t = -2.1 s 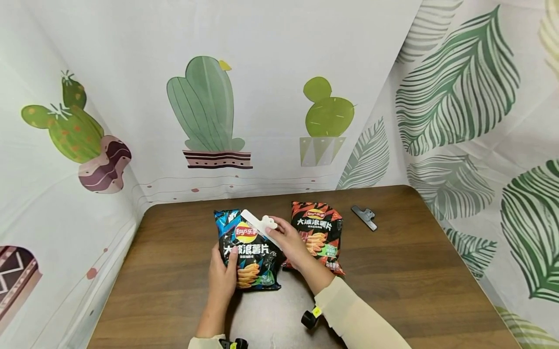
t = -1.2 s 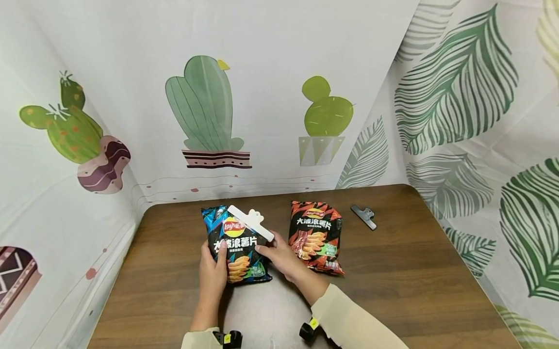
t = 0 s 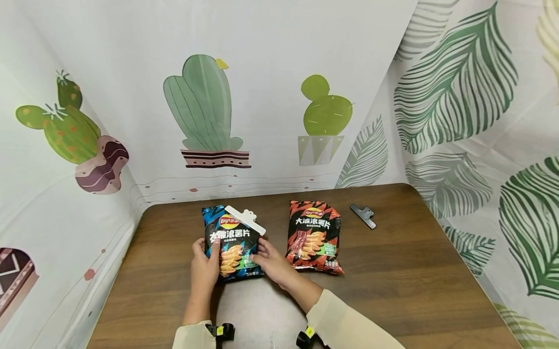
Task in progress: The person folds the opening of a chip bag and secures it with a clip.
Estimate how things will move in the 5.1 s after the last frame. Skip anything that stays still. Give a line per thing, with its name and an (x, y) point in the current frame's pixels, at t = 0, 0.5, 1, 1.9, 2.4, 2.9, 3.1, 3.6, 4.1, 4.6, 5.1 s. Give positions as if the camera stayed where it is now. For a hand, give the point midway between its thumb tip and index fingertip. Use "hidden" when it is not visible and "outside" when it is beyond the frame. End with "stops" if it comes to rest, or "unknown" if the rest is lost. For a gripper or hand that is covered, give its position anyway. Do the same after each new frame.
left hand: (212, 240) (213, 239) (212, 238) (212, 240) (209, 240) (209, 239) (209, 238) (215, 236) (223, 235) (234, 234) (242, 235)
right hand: (256, 249) (255, 250) (254, 250) (253, 251) (254, 249) (254, 248) (256, 245) (260, 239) (268, 232) (277, 227) (285, 225)

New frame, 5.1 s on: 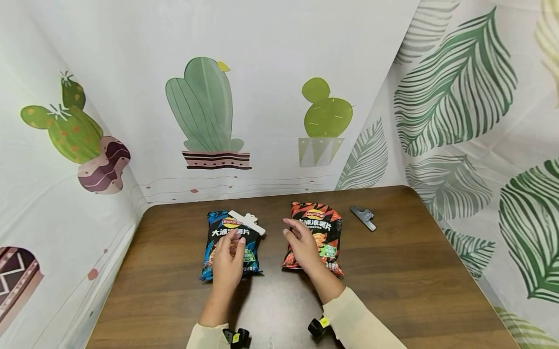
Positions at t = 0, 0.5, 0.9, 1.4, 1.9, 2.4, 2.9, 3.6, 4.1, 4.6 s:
left hand: (242, 236) (250, 236) (256, 237) (264, 240) (274, 241) (279, 244) (286, 247) (292, 250) stops
right hand: (286, 226) (297, 222) (305, 221) (315, 222) (325, 221) (335, 222) (340, 224) (342, 226) (342, 225) (339, 223)

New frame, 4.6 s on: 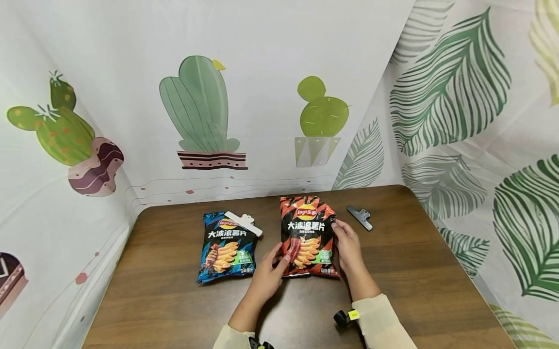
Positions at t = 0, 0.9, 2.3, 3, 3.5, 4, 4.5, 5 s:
red chip bag: (308, 238) (306, 236) (296, 230) (291, 232) (290, 236) (288, 243) stops
left hand: (288, 250) (285, 247) (274, 239) (251, 216) (254, 204) (264, 202) (272, 208) (274, 208)
right hand: (336, 223) (331, 219) (322, 212) (314, 214) (311, 216) (306, 220) stops

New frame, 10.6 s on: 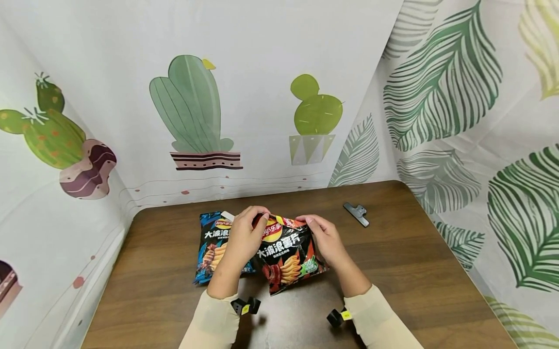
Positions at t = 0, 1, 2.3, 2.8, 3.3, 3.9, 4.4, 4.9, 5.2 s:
right hand: (305, 219) (310, 217) (321, 212) (328, 209) (332, 208) (342, 207) (349, 205) (355, 204) (358, 204)

